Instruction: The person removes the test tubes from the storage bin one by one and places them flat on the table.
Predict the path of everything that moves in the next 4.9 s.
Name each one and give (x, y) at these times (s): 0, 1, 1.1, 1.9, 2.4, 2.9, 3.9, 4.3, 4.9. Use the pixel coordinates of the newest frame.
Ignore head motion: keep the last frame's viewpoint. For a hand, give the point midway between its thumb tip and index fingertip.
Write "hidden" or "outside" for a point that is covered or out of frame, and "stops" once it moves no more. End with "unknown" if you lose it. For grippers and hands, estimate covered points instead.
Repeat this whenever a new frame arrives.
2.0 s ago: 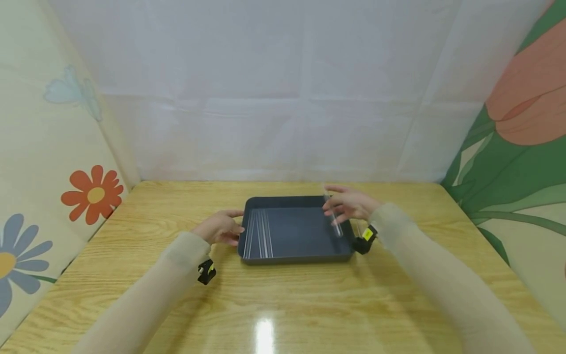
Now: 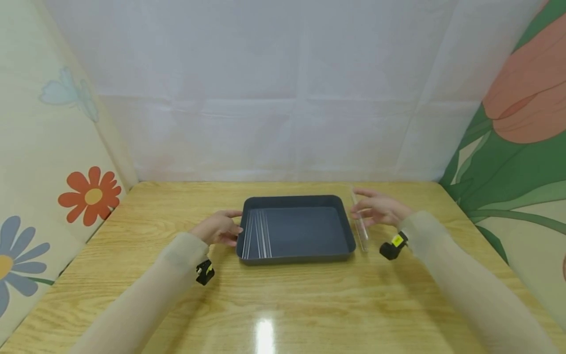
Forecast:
clear glass test tube: (359, 215) (372, 220) (373, 221) (379, 225) (379, 225) stops
right hand: (345, 199) (358, 206) (359, 206) (366, 210) (367, 212) (367, 213) (364, 214) stops

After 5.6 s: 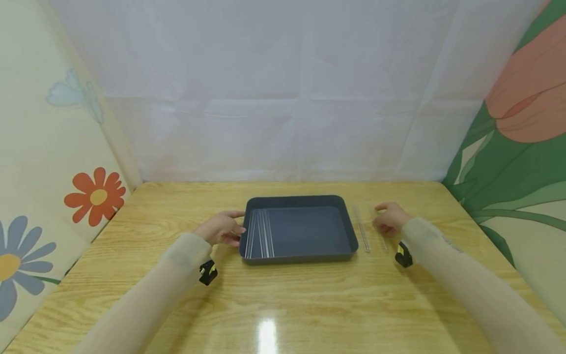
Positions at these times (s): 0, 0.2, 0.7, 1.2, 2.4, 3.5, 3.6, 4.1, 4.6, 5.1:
right hand: (366, 217) (365, 216) (370, 213) (374, 209) (353, 199) (325, 200) (323, 201) (313, 202) (305, 205) (296, 208)

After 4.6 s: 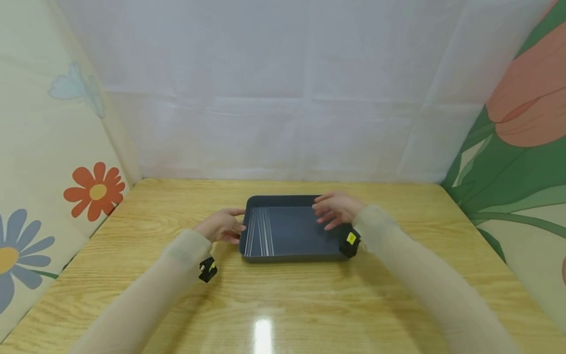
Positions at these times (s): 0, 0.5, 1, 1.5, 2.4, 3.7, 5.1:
right hand: (305, 205) (295, 207) (287, 209) (277, 212) (266, 216) (257, 220) (258, 226)

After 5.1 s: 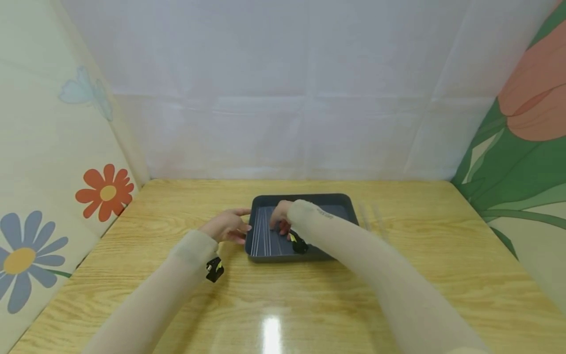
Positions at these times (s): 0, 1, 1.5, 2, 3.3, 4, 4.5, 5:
clear glass test tube: (275, 230) (284, 221) (287, 219) (290, 218) (306, 218) (317, 215) (324, 215) (331, 214)
right hand: (263, 225) (270, 213) (271, 206) (274, 205) (291, 202) (301, 200) (308, 199) (315, 197)

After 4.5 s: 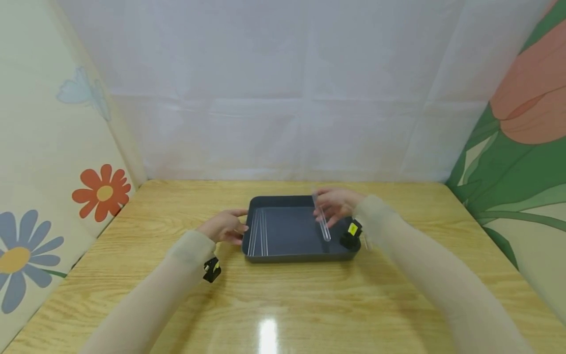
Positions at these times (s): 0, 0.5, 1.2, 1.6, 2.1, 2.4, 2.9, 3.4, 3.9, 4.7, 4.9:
clear glass test tube: (321, 217) (328, 216) (335, 217) (340, 217) (346, 218) (350, 218) (357, 218) (363, 219) (368, 219) (379, 221) (381, 222)
right hand: (305, 200) (313, 199) (319, 199) (324, 200) (331, 202) (334, 202) (342, 201) (346, 201) (352, 203) (362, 204) (364, 204)

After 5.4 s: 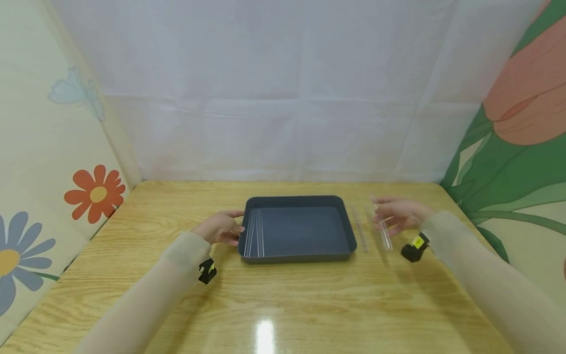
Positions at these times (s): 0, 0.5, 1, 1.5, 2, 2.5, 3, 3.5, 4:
clear glass test tube: (381, 224) (386, 225) (390, 227) stops
right hand: (365, 207) (369, 209) (374, 210) (377, 211) (378, 212) (379, 213) (379, 214) (372, 218) (374, 218)

